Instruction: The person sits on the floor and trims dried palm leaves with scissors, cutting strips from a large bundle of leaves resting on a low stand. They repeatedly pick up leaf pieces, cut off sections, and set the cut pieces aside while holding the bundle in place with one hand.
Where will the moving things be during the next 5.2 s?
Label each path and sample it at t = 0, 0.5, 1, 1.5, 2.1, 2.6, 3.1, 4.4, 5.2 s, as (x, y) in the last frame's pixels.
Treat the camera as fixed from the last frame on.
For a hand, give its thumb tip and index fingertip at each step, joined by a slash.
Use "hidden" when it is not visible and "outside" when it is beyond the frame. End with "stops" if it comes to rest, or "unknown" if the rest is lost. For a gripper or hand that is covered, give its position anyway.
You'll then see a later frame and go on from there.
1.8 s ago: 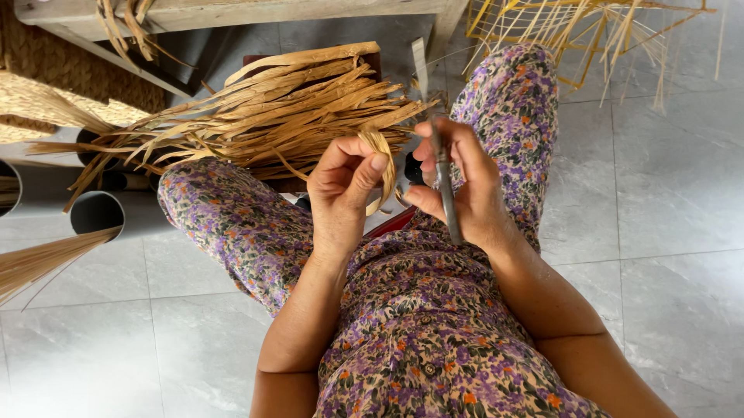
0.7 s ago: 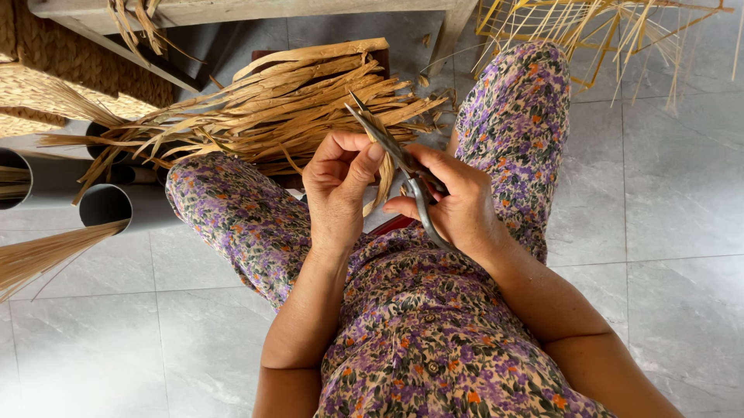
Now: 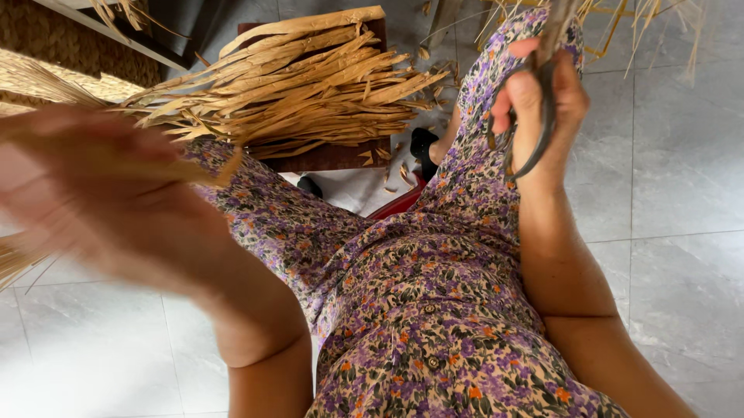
large metal scissors: (543, 70) (540, 63) (520, 73) (515, 84) (496, 105) (494, 106) (496, 105) (406, 147) (410, 145)
small bunch of dried leaf strips: (157, 166) (287, 106) (343, 79) (412, 154) (415, 158) (415, 180) (422, 188) (349, 149) (358, 150)
left hand: (36, 164)/(78, 139) (357, 88)/(354, 85) (348, 89)/(342, 86) (408, 158)/(414, 144) (426, 163)/(418, 146) (424, 167)/(420, 154) (420, 170)/(428, 154) (364, 132)/(358, 127) (377, 135)/(376, 124)
right hand: (514, 78)/(510, 61) (525, 64)/(519, 50) (494, 76)/(498, 58) (453, 126)/(485, 71) (444, 143)/(468, 93) (441, 149)/(463, 92) (449, 140)/(467, 86) (384, 192)/(407, 115) (390, 182)/(405, 123)

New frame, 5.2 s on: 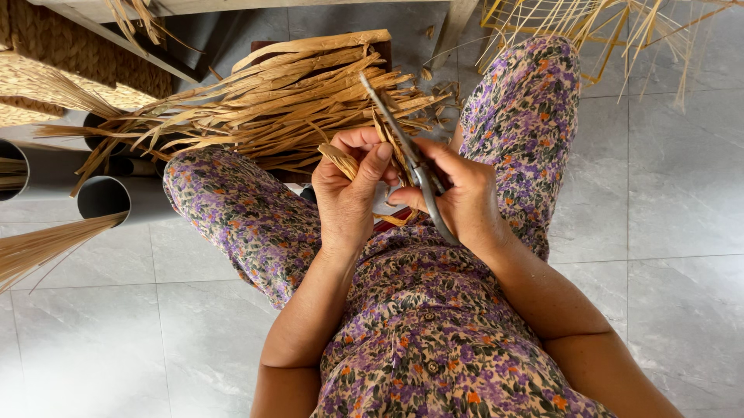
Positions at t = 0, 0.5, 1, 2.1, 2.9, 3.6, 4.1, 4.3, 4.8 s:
large metal scissors: (413, 160) (433, 149) (438, 143) (541, 84) (423, 151) (414, 156) (414, 157) (445, 133) (555, 92)
small bunch of dried leaf strips: (363, 163) (394, 174) (390, 170) (385, 105) (377, 143) (369, 142) (368, 144) (358, 141) (79, 155)
left hand: (382, 149)/(381, 139) (381, 155)/(387, 145) (391, 158)/(394, 152) (396, 113)/(382, 105) (384, 148)/(384, 122) (387, 145)/(382, 143) (387, 143)/(385, 139) (367, 135)/(369, 126) (160, 96)/(154, 87)
right hand: (392, 195)/(408, 139) (409, 181)/(411, 144) (410, 177)/(413, 138) (521, 92)/(520, 71) (395, 187)/(416, 126) (385, 190)/(411, 128) (392, 186)/(408, 142) (416, 158)/(433, 125) (543, 91)/(534, 82)

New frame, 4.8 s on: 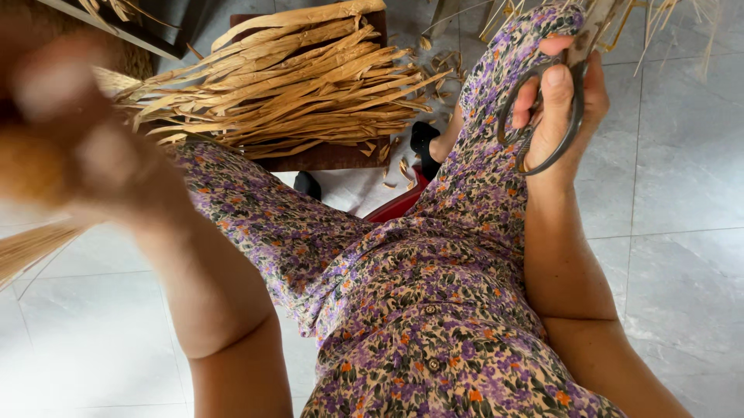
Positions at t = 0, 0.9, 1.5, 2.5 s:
large metal scissors: (570, 67) (535, 70) (507, 93) (500, 120)
small bunch of dried leaf strips: (33, 165) (331, 40) (381, 123) (382, 141)
left hand: (121, 91)/(113, 80) (342, 48)/(330, 44) (406, 136)/(410, 121) (408, 147)/(414, 133)
right hand: (557, 67)/(546, 55) (510, 84)/(510, 63) (441, 123)/(483, 67) (448, 130)/(484, 88)

